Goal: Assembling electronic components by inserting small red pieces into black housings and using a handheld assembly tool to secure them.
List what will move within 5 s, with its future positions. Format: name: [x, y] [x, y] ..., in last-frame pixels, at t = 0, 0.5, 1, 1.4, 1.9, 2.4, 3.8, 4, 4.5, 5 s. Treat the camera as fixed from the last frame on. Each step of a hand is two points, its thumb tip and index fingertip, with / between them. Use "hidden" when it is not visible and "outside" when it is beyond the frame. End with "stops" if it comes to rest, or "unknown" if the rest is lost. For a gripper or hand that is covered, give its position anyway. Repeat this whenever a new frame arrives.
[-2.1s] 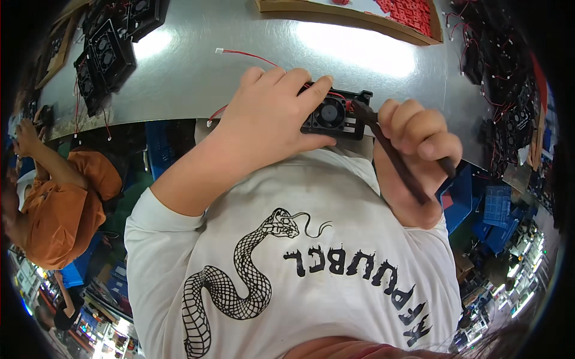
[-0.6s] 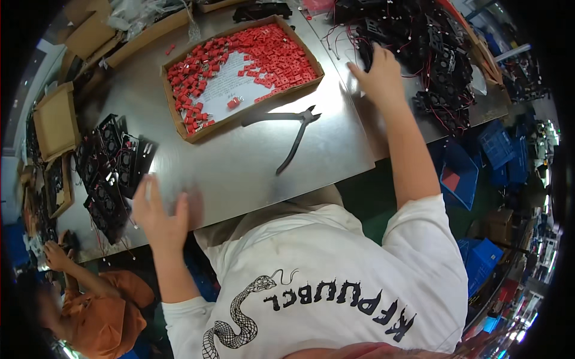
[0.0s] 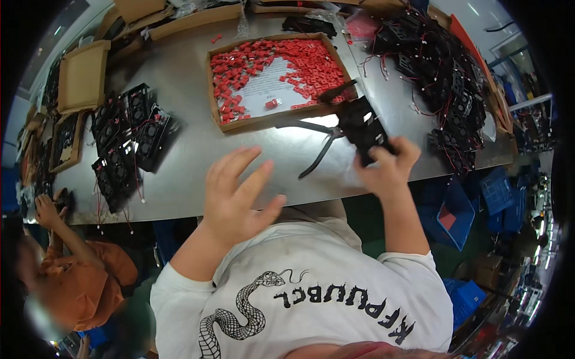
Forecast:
black fan housing: [364, 126] [215, 147] [221, 177] [232, 175] [245, 183] [259, 191] [248, 180] stops
small red switch with metal pins: [271, 104] [271, 104] [279, 121] [286, 135] [294, 152] [282, 174] [266, 168] stops
small flat red piece: hidden hidden hidden hidden [270, 93] [270, 93] [270, 93] [270, 93] [269, 100] [269, 107]
left hand: [274, 191]/[264, 157] [208, 150]/[200, 133] [226, 197]/[209, 158] [236, 194]/[221, 158] [257, 203]/[238, 164] [271, 218]/[254, 171] [257, 199]/[251, 162] stops
right hand: [360, 154]/[372, 149] [244, 203]/[228, 182] [251, 97]/[251, 93] [266, 104]/[259, 100] [294, 165]/[292, 154] [287, 185]/[298, 175] [286, 164]/[279, 149] [276, 170]/[269, 157] [278, 95]/[277, 89] [275, 112]/[272, 105]

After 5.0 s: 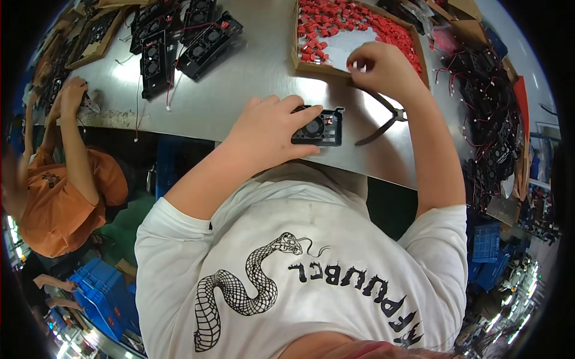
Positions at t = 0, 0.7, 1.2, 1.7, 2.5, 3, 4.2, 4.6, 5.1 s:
dark-handled pliers: [393, 115] [401, 118] [408, 120] [396, 120] [375, 123] [368, 126] [369, 130] [364, 130] [371, 133]
black fan housing: [307, 127] [303, 131] [317, 136] [319, 137] [322, 140] [321, 139] [324, 148] stops
small red switch with metal pins: [328, 120] [325, 123] [339, 129] [339, 128] [340, 129] [338, 128] [344, 140] stops
left hand: [310, 150]/[315, 110] [306, 152]/[314, 112] [315, 156]/[328, 116] [318, 155]/[331, 117] [320, 158]/[328, 119] [318, 160]/[325, 118] [322, 166]/[335, 128] [322, 165]/[333, 126] [316, 164]/[336, 130]
right hand: [355, 73]/[353, 65] [357, 138]/[364, 93] [433, 129]/[397, 113] [445, 129]/[385, 121] [460, 135]/[402, 86] [454, 142]/[406, 89] [449, 150]/[388, 91] [424, 145]/[373, 90] [443, 125]/[394, 87]

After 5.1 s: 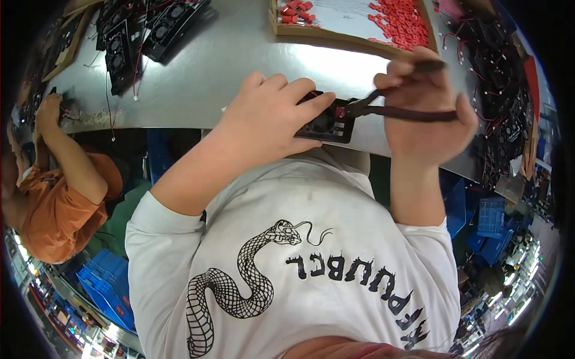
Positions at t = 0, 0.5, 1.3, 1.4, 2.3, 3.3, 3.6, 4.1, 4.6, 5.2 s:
dark-handled pliers: [373, 107] [376, 110] [378, 121] [385, 117] [397, 83] stops
black fan housing: [319, 118] [320, 119] [320, 119] [322, 118] [180, 17] stops
black fan housing: hidden hidden hidden hidden [478, 149] [310, 184] [298, 135] [285, 97] [294, 103] [293, 96]
small red switch with metal pins: [341, 112] [340, 112] [342, 108] [341, 107] hidden outside stops
small red switch with metal pins: hidden hidden hidden hidden hidden hidden outside [340, 62] [319, 95] [316, 88]
left hand: [310, 141]/[330, 101] [311, 142]/[329, 100] [318, 143]/[331, 100] [319, 143]/[330, 100] [210, 68]/[201, 29] [294, 197]/[357, 154] [299, 164]/[315, 104] [292, 124]/[292, 70] [301, 132]/[301, 73] [312, 127]/[306, 72]
right hand: [464, 103]/[402, 50] [472, 141]/[434, 73] [466, 168]/[441, 120] [476, 153]/[441, 97] [476, 157]/[485, 149] [376, 57]/[367, 38] outside [350, 67]/[347, 54] [335, 110]/[332, 93] [333, 97]/[334, 83]

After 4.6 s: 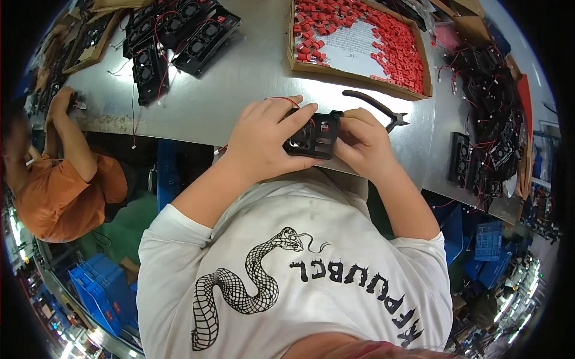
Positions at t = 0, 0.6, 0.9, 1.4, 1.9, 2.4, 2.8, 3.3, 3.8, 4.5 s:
dark-handled pliers: [388, 117] [388, 117] [388, 117] [388, 117] [388, 117] [388, 117] [388, 117] [368, 106] [411, 147] [398, 134]
black fan housing: [303, 133] [302, 126] [304, 128] [306, 127] [308, 129] [310, 131] [310, 132] [307, 132] [326, 139] [326, 142]
small red switch with metal pins: [324, 127] [322, 120] [324, 122] [326, 123] [327, 126] [329, 126] [328, 127] [326, 127] [344, 135] [342, 137]
small flat red piece: hidden hidden hidden hidden [375, 50] [349, 107] [339, 115] [326, 126] [344, 133] [342, 136]
left hand: [307, 158]/[310, 107] [317, 155]/[314, 106] [317, 154]/[312, 109] [318, 153]/[314, 109] [320, 156]/[317, 113] [321, 155]/[316, 114] [320, 156]/[314, 116] [317, 156]/[312, 114] [329, 162]/[330, 120] [329, 164]/[331, 125]
right hand: [337, 140]/[335, 125] [336, 128]/[338, 116] [347, 129]/[339, 110] [337, 129]/[336, 117] [376, 58]/[376, 50] [355, 112]/[349, 99] [340, 135]/[332, 124] [357, 157]/[361, 101] [489, 181]/[420, 144] [456, 143]/[370, 122]

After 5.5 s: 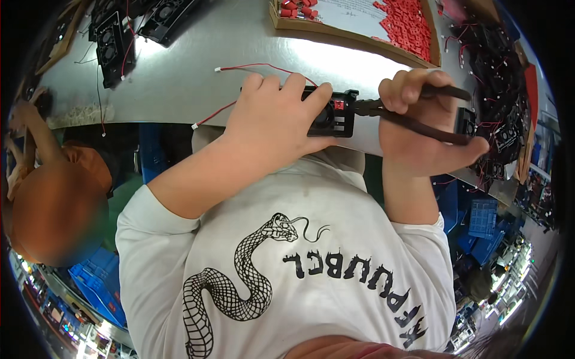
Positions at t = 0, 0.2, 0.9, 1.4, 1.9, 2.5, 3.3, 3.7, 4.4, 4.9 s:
dark-handled pliers: [391, 110] [386, 113] [382, 116] [392, 112] [381, 122] [381, 124] [381, 114] [382, 143] [380, 116] [402, 95]
black fan housing: [319, 112] [322, 113] [320, 112] [323, 117] [323, 119] [327, 122] [323, 117] [326, 117] [324, 118] [183, 11]
small red switch with metal pins: [339, 105] [342, 106] [339, 105] [345, 114] [344, 113] [346, 118] [342, 114] [345, 114] hidden hidden
small flat red piece: [339, 105] [342, 106] [339, 105] [345, 114] [344, 113] [346, 118] [342, 114] [345, 114] hidden hidden
left hand: [324, 139]/[324, 91] [326, 141]/[327, 93] [323, 140]/[324, 91] [325, 145]/[331, 101] stops
right hand: [493, 167]/[440, 80] [482, 168]/[438, 80] [475, 170]/[411, 90] [493, 128]/[391, 70] [464, 201]/[382, 84] [469, 190]/[386, 87] [480, 163]/[431, 71] [406, 242]/[396, 147] [480, 170]/[423, 76] [387, 116]/[427, 82]

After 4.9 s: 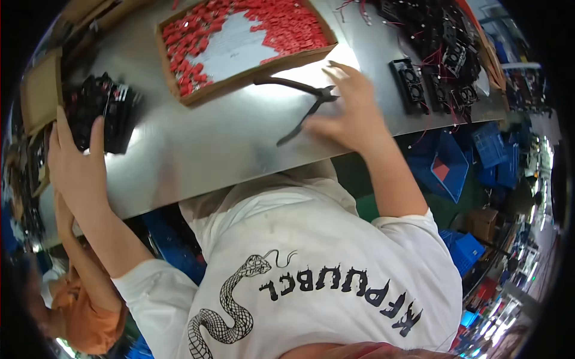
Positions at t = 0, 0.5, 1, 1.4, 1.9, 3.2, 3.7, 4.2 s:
black fan housing: [410, 86] [333, 92] [275, 188] [222, 157] [221, 148] [228, 150] [221, 145] [240, 153]
small red switch with metal pins: hidden hidden hidden [213, 66] [261, 123] [241, 137] [248, 137] [255, 136]
left hand: [95, 120]/[65, 103] [272, 162]/[285, 127] [265, 203]/[285, 160] [238, 176]/[208, 133] [244, 168]/[203, 125] [247, 171]/[221, 133] [238, 163]/[212, 129] [256, 170]/[233, 135]
right hand: [318, 119]/[333, 67] [346, 124]/[354, 75] [227, 76]/[229, 66] [214, 68]/[211, 58] [261, 132]/[253, 115] [269, 134]/[263, 122] [239, 132]/[235, 122] [266, 131]/[263, 123]

